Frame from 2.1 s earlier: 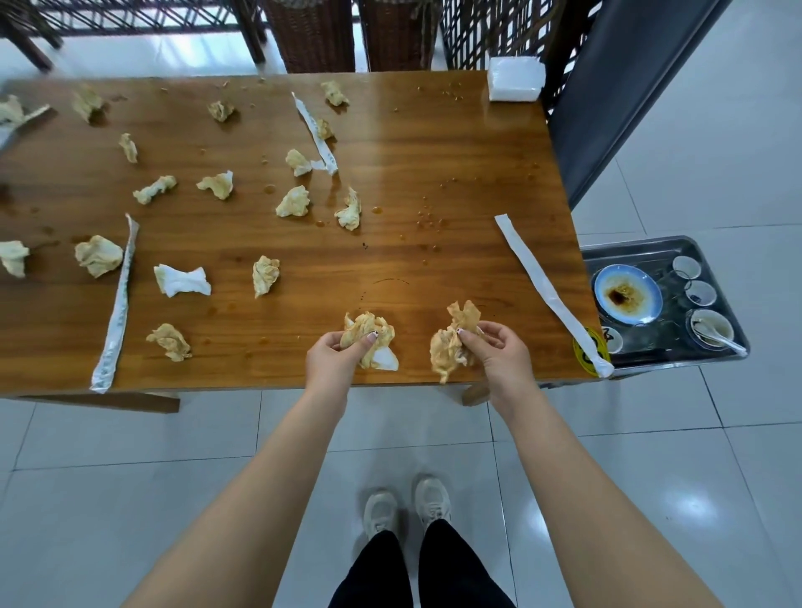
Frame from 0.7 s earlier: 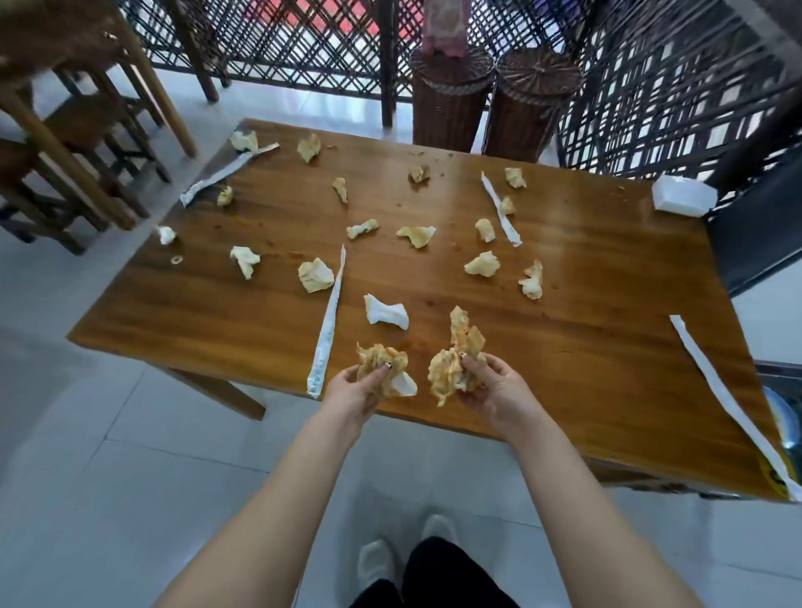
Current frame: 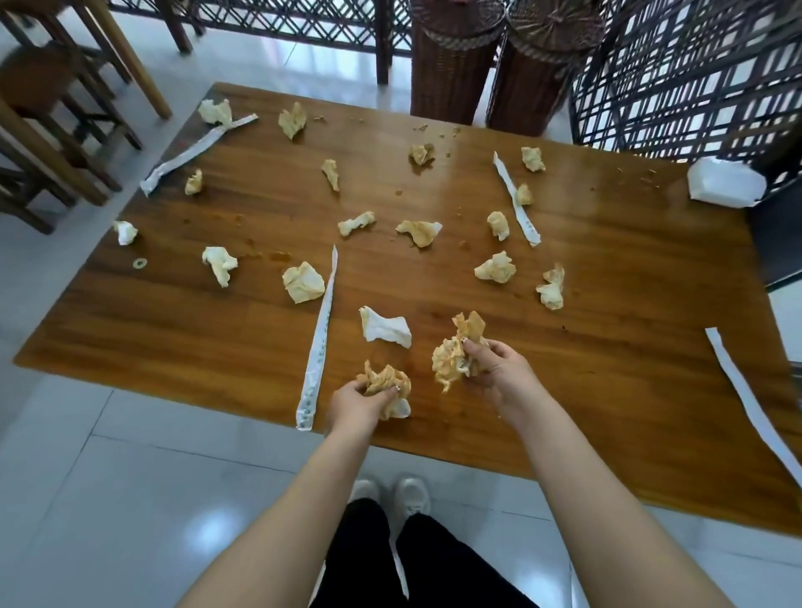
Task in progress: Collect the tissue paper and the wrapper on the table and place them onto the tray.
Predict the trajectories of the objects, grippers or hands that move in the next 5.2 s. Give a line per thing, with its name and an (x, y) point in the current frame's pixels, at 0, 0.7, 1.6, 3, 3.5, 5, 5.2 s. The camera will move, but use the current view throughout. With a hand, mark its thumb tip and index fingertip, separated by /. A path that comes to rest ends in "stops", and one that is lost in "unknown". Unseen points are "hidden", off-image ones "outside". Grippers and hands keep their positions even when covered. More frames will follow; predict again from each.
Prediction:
wad of stained tissues with a white patch: (387, 387) (386, 330) (411, 303) (517, 270) (486, 242) (437, 219) (441, 232)
wad of orange-stained tissues: (457, 350) (451, 348) (497, 324) (571, 286) (535, 284) (507, 228) (505, 229)
left hand: (397, 382)/(371, 380) (392, 328)/(371, 324) (419, 297)/(391, 281) (528, 277)/(512, 271) (493, 242)/(478, 243) (441, 213)/(411, 219) (447, 229)/(412, 215)
right hand: (460, 343)/(462, 342) (447, 333)/(464, 330) (502, 314)/(512, 318) (575, 279)/(577, 279) (530, 267)/(543, 269) (509, 219)/(508, 223) (507, 221)/(506, 226)

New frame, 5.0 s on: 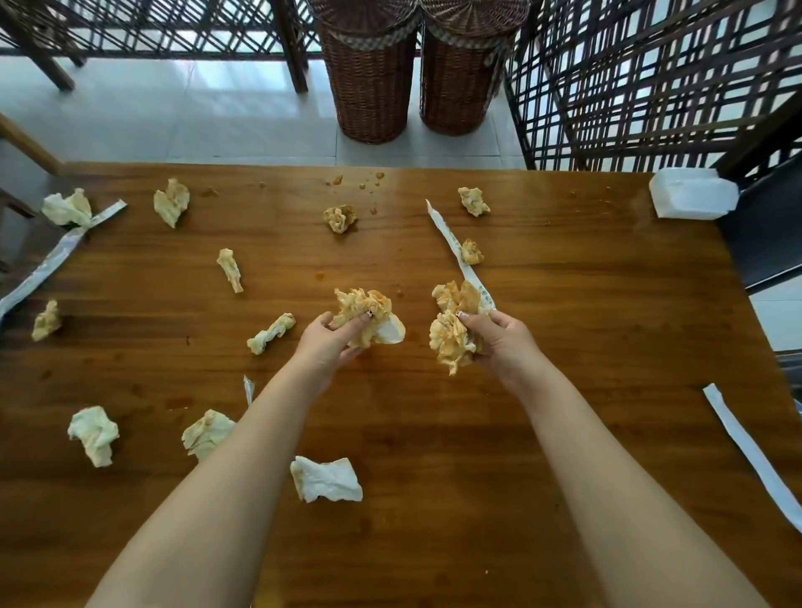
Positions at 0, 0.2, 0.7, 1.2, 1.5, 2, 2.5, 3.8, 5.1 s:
wad of stained tissues with a white patch: (368, 315) (377, 326) (376, 332) (377, 337) (372, 322) (372, 303) (365, 307) outside outside
wad of orange-stained tissues: (454, 326) (453, 326) (447, 325) (453, 313) (447, 293) (440, 318) (447, 338) outside outside
left hand: (369, 316)/(338, 314) (383, 328)/(340, 305) (380, 333)/(354, 311) (381, 347)/(356, 316) (378, 318)/(352, 311) (372, 296)/(370, 303) (365, 300)/(360, 309) outside outside
right hand: (454, 316)/(454, 317) (453, 318)/(452, 318) (445, 315)/(449, 315) (455, 308)/(457, 303) (446, 281)/(454, 273) (431, 311)/(450, 294) (443, 332)/(447, 330) outside outside

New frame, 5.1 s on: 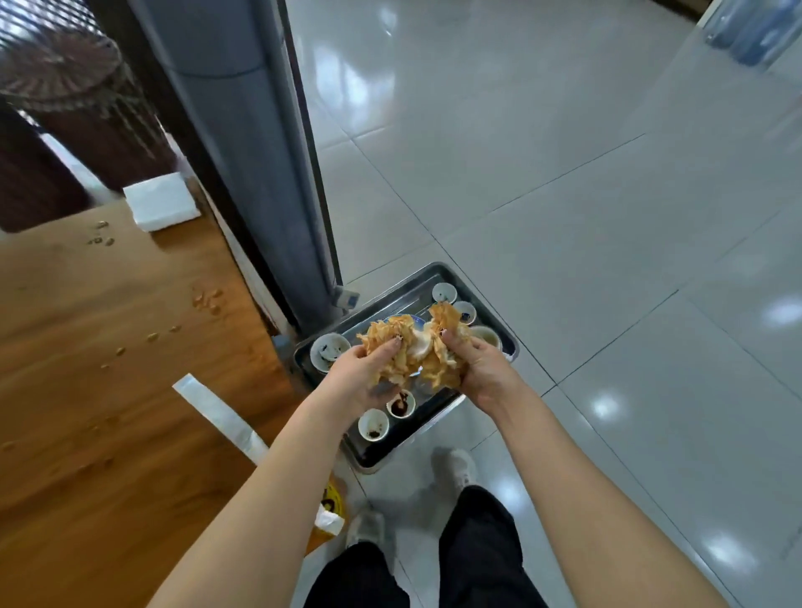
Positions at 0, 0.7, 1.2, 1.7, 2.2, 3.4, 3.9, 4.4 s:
wad of stained tissues with a white patch: (393, 346) (385, 374) (352, 395) (345, 394) (345, 390) (339, 389) (345, 389) (345, 384)
wad of orange-stained tissues: (441, 347) (414, 355) (380, 374) (372, 382) stops
left hand: (401, 342)/(396, 349) (388, 366)/(384, 374) (353, 389)/(348, 402) (347, 390)/(330, 408) (344, 384)/(332, 398) (352, 388)/(325, 387) (361, 395)/(328, 379) (358, 389)/(326, 377)
right hand: (440, 336)/(432, 340) (400, 350)/(411, 347) (371, 366)/(387, 363) (366, 375)/(382, 371) (369, 375)/(375, 368) (365, 385)/(363, 372) (365, 378)/(362, 376) (365, 372)/(367, 364)

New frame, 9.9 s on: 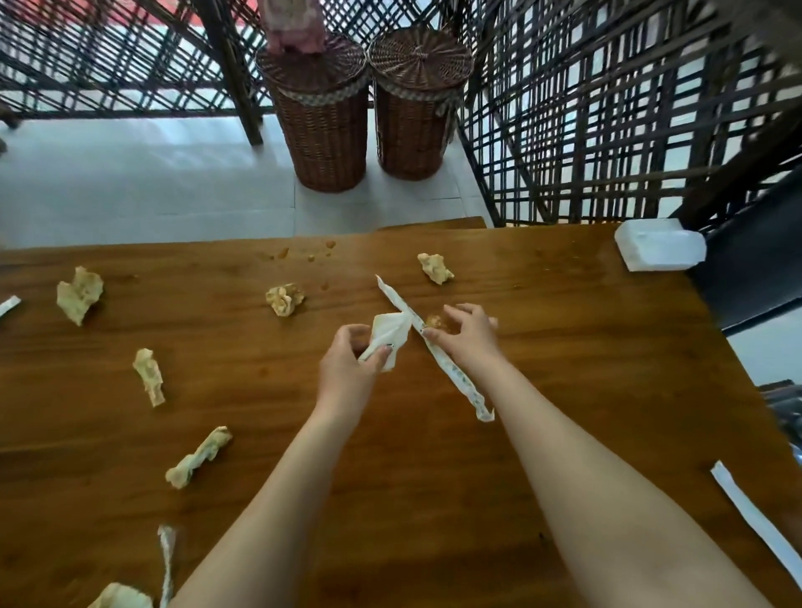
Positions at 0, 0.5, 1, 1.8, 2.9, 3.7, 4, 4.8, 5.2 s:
white tissue: (388, 336) (390, 330) (332, 295) (304, 293) (308, 248) (333, 255) (313, 267) (46, 470) outside
small orange-stained tissue ball: (436, 325) (442, 317) (445, 282) (437, 274) (434, 267) (430, 262) (411, 280) (227, 435) (105, 581)
brown-stained tissue ball: (284, 298) (284, 298) (284, 298) (284, 298) (318, 275) hidden hidden hidden hidden
left hand: (387, 341)/(370, 325) (386, 335)/(373, 322) (331, 300)/(318, 303) (300, 297)/(271, 286) (316, 256)/(311, 269) (342, 261)/(330, 273) (325, 274)/(327, 297) (82, 466)/(96, 502) outside
right hand: (425, 323)/(445, 304) (436, 323)/(444, 318) (438, 289)/(445, 282) (430, 280)/(441, 272) (428, 276)/(434, 271) (424, 275)/(438, 269) (407, 296)/(415, 280) (205, 461)/(221, 437) outside/(104, 591)

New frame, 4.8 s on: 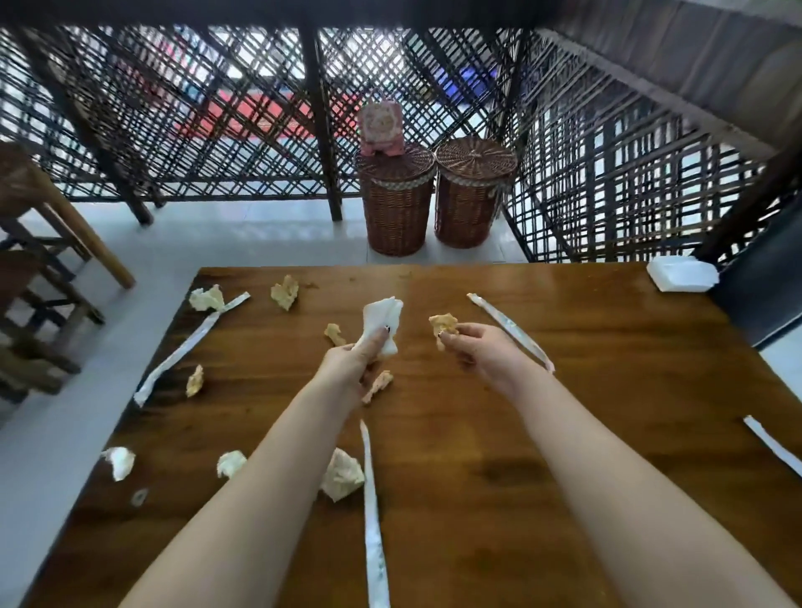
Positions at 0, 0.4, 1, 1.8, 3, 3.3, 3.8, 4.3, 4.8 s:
white tissue: (381, 321) (297, 391) (210, 468) (248, 491) (247, 440) (249, 444) (244, 444) (259, 424) (306, 370)
small orange-stained tissue ball: (444, 327) (389, 391) (316, 444) (298, 461) (322, 464) (324, 469) (320, 452) (317, 417) (361, 370)
crumpled off-white tissue: (231, 464) (231, 464) (231, 464) (238, 472) (235, 483) (234, 487) (231, 486) (247, 469) (299, 407)
large crumpled yellowish tissue: (342, 475) (342, 475) (342, 475) (342, 475) (335, 481) (337, 490) (324, 477) (324, 441) (362, 399)
left hand: (388, 327)/(386, 350) (304, 400)/(302, 416) (205, 476)/(200, 477) (238, 499)/(246, 469) (245, 446)/(239, 450) (249, 450)/(241, 451) (244, 452)/(238, 453) (258, 433)/(251, 435) (309, 376)/(302, 386)
right hand: (435, 337)/(437, 331) (380, 409)/(384, 400) (300, 460)/(312, 455) (283, 472)/(310, 460) (302, 477)/(329, 468) (310, 480)/(339, 468) (303, 470)/(325, 462) (308, 429)/(317, 414) (357, 379)/(360, 371)

